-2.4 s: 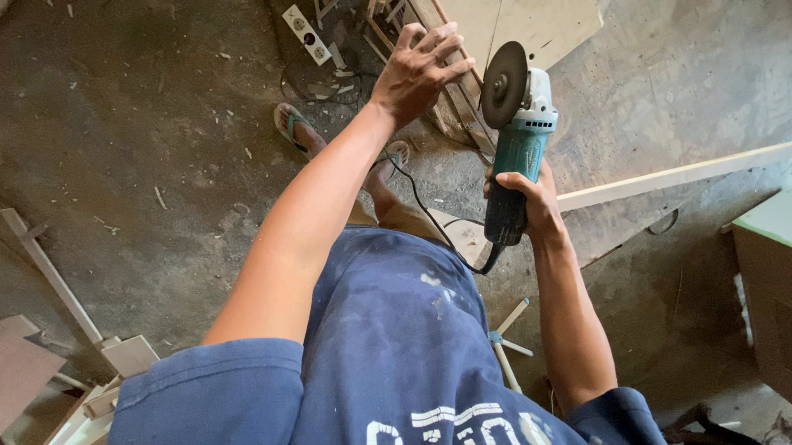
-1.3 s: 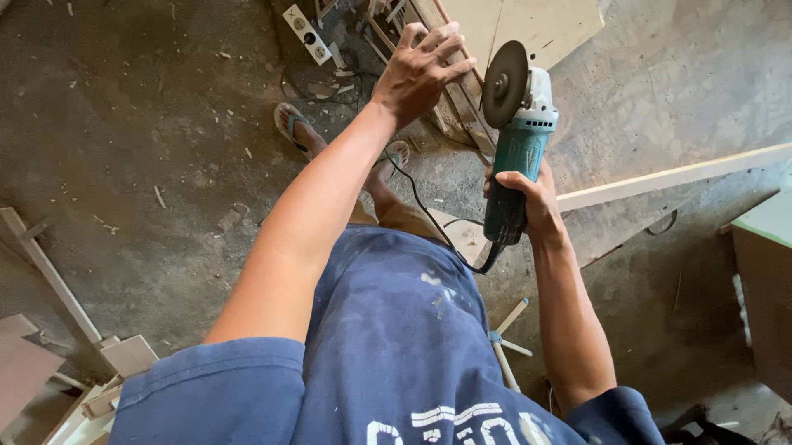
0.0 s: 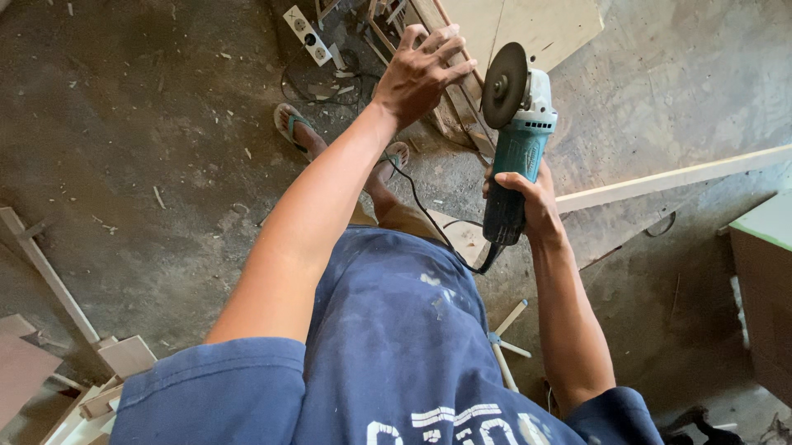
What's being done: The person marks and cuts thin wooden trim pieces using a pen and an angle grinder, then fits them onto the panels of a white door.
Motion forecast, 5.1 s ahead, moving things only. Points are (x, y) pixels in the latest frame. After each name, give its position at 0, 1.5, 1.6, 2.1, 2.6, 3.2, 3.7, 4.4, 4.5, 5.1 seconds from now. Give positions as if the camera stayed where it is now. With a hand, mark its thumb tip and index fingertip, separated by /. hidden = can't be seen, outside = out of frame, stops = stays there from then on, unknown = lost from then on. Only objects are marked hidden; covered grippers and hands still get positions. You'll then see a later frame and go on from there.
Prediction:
teal angle grinder: (519, 148) (518, 148) (518, 148) (517, 149) (518, 149) (534, 144) (593, 163) (608, 166) (610, 166) (636, 138)
thin wooden trim strip: (458, 37) (458, 37) (458, 37) (458, 37) (458, 37) (458, 37) (458, 37) (458, 37) (458, 37) outside
left hand: (443, 66)/(473, 63) (444, 64)/(473, 62) (443, 66)/(473, 63) (446, 64)/(473, 62) (445, 66)/(473, 62) (456, 65)/(474, 59) (551, 259)/(507, 241) (560, 256)/(522, 224) (545, 224)/(520, 191) (460, 58)/(461, 36)
right hand: (499, 176)/(500, 164) (497, 176)/(500, 163) (497, 176)/(499, 163) (496, 176)/(502, 161) (497, 176)/(501, 162) (513, 177)/(509, 157) (558, 181)/(535, 170) (620, 188)/(574, 154) (609, 185)/(580, 152) (652, 161)/(613, 124)

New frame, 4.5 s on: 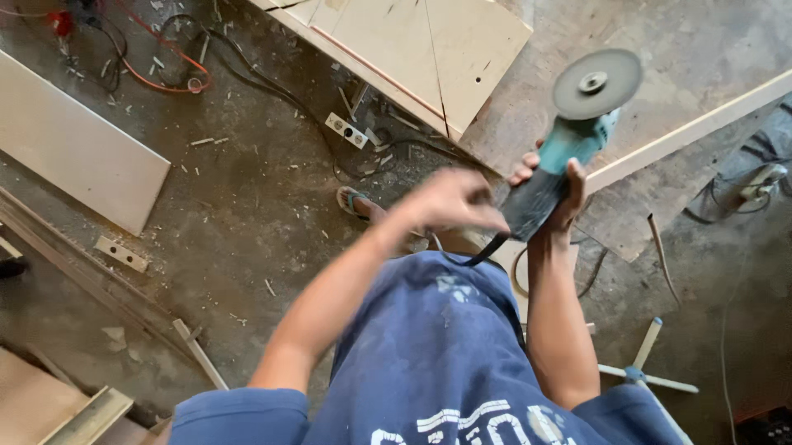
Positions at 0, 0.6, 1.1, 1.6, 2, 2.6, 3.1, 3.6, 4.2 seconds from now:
teal angle grinder: (569, 146) (586, 112) (572, 117) (572, 122) (571, 118) (570, 144) (548, 168) (546, 172) (542, 177)
thin wooden trim strip: (379, 72) (378, 78) (393, 112) (230, 135) (175, 128) (280, 77) (308, 78) (307, 83) (288, 82)
left hand: (507, 216)/(490, 195) (419, 110)/(413, 94) (438, 113)/(441, 113) (357, 147)/(352, 147) (323, 144)/(325, 144) (385, 105)/(393, 109) (398, 105)/(405, 112) (396, 111)/(401, 115) (381, 95)/(380, 104)
right hand: (574, 163)/(539, 144) (611, 127)/(559, 109) (536, 136)/(560, 147) (536, 125)/(550, 138) (544, 128)/(543, 137) (536, 195)/(596, 163) (531, 213)/(588, 174) (532, 217)/(586, 178) (526, 218)/(580, 184)

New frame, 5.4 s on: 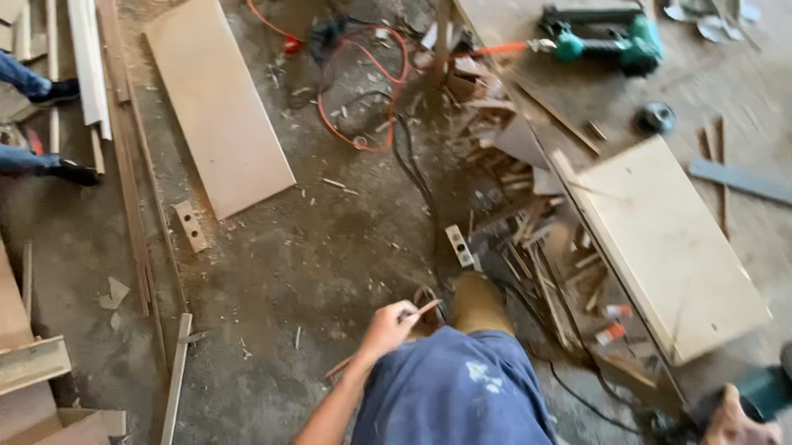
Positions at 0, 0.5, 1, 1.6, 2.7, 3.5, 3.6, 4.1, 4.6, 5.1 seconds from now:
thin wooden trim strip: (382, 339) (342, 215) (299, 22) outside outside outside stops
left hand: (416, 315)/(419, 317) (353, 206)/(355, 205) (304, 21)/(310, 19) outside outside outside stops

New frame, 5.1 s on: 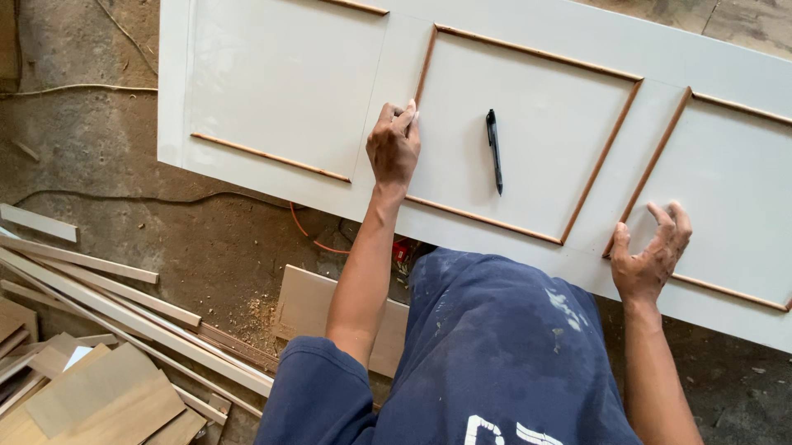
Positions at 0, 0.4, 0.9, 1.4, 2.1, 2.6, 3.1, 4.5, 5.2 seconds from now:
left hand: (413, 115)/(414, 104) (413, 113)/(415, 113) (413, 153)/(410, 107) (412, 154)/(410, 105) (395, 182)/(409, 108) (393, 182)/(403, 109) (393, 187)/(418, 97) (394, 182)/(424, 101) (397, 175)/(425, 102)

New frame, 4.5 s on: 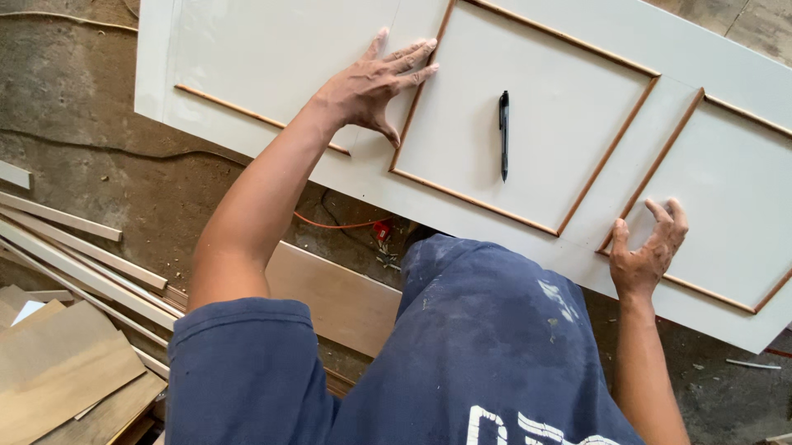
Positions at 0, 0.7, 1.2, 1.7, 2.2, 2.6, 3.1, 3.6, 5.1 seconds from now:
right hand: (623, 223)/(648, 203) (623, 224)/(647, 204) (619, 224)/(645, 204) (616, 223)/(641, 205) (617, 223)/(642, 204) (620, 222)/(644, 203) (620, 221)/(645, 203) (630, 220)/(649, 213) outside/(770, 363)

